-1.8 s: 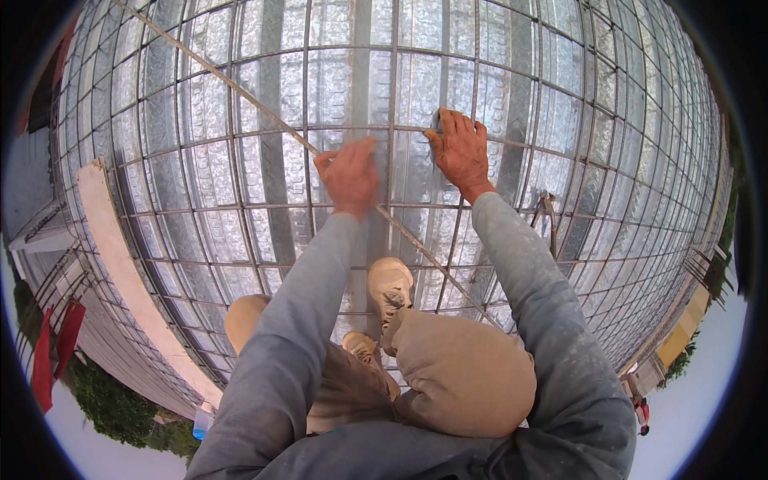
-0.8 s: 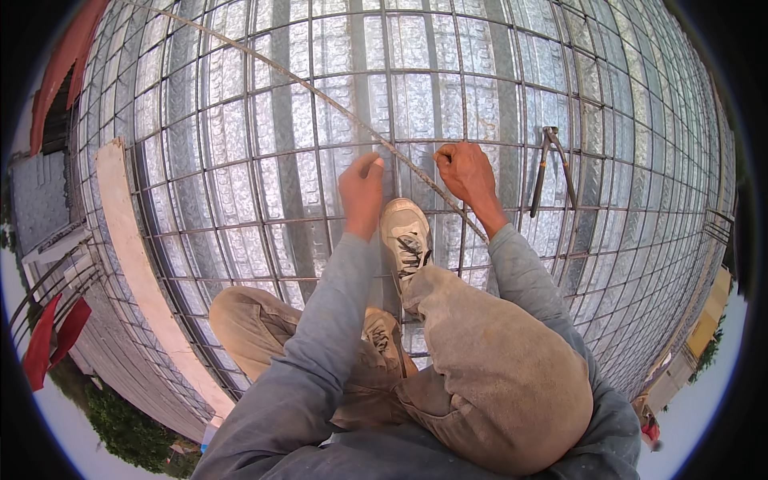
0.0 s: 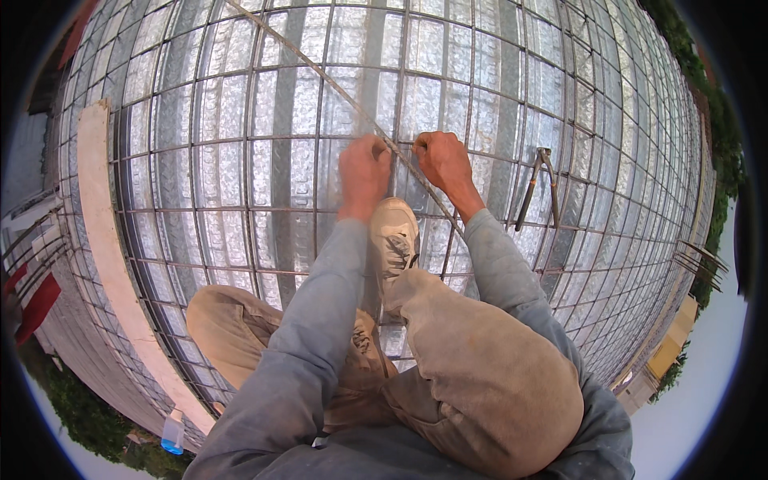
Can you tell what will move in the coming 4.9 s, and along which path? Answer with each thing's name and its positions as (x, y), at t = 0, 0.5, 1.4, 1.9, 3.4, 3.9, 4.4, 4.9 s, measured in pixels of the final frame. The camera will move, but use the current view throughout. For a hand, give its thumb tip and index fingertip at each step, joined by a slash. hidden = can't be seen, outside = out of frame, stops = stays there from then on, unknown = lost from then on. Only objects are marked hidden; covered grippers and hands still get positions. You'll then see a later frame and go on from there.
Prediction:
left hand: (384, 149)/(379, 147) (380, 143)/(377, 141) (377, 151)/(375, 150) (395, 137)/(394, 132) (216, 218)/(206, 212) (222, 218)/(215, 214) (219, 224)/(210, 218) (212, 230)/(203, 225)
right hand: (414, 145)/(418, 147) (387, 145)/(394, 162) (390, 149)/(395, 149) (397, 163)/(394, 158) (426, 134)/(425, 127) (440, 127)/(440, 131) (426, 141)/(418, 133) (432, 131)/(446, 145)

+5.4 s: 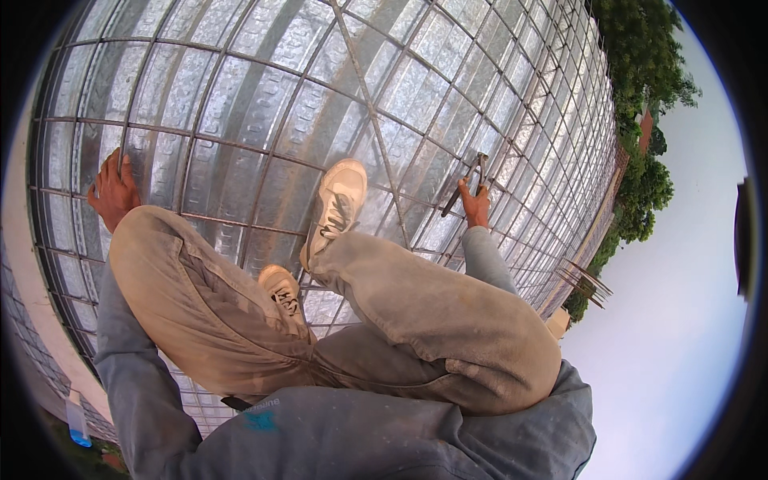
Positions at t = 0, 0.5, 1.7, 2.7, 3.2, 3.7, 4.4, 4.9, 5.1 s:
long-handled steel pincers: (470, 182) (481, 172) (421, 129) (411, 146) (418, 150) (426, 131) (422, 124) (421, 139) (424, 127)
right hand: (458, 183)/(483, 186) (470, 178)/(474, 182) (447, 139)/(448, 116) (418, 164)/(430, 173) (431, 175)/(436, 153) (453, 140)/(455, 137) (461, 139)/(465, 119) (446, 160)/(452, 150) (468, 152)/(461, 117)

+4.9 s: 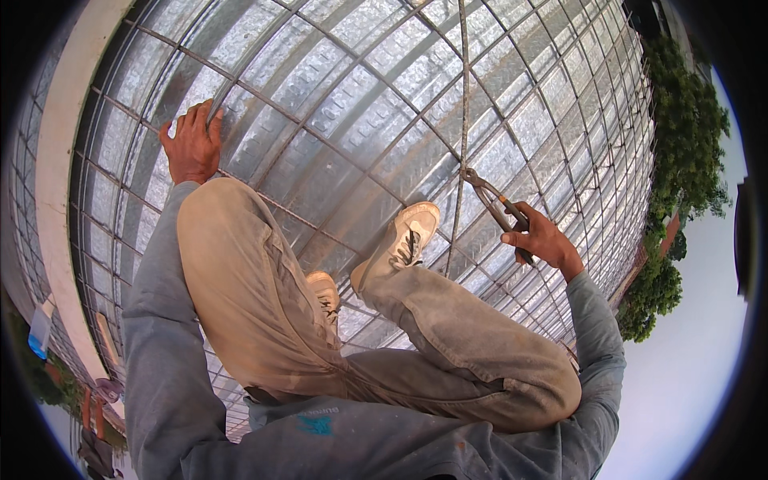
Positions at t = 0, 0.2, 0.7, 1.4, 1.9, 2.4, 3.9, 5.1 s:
long-handled steel pincers: (497, 205) (501, 196) (503, 201) (495, 173) (487, 173) (496, 194) (497, 194) (502, 206)
right hand: (508, 228)/(512, 220) (525, 226)/(530, 194) (524, 203)/(524, 217) (500, 221)/(508, 182) (501, 183)/(501, 157) (512, 214)/(512, 198) (505, 207)/(514, 197) (519, 204)/(517, 223)

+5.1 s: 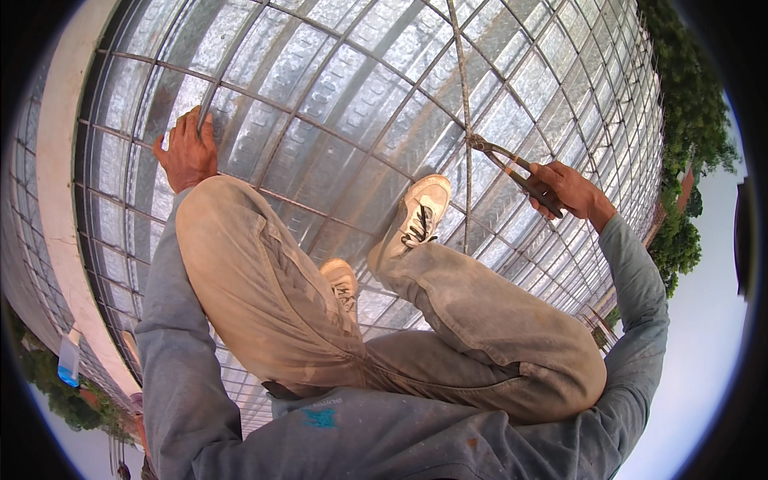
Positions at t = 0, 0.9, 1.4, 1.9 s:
long-handled steel pincers: (514, 170) (516, 171) (486, 209) (404, 392)
left hand: (206, 118)/(196, 107) (203, 127)/(194, 115) (189, 130)/(178, 116) (382, 416)/(359, 388)
right hand: (531, 167)/(531, 187) (539, 167)/(517, 184) (466, 237)/(467, 220) (398, 407)/(395, 406)

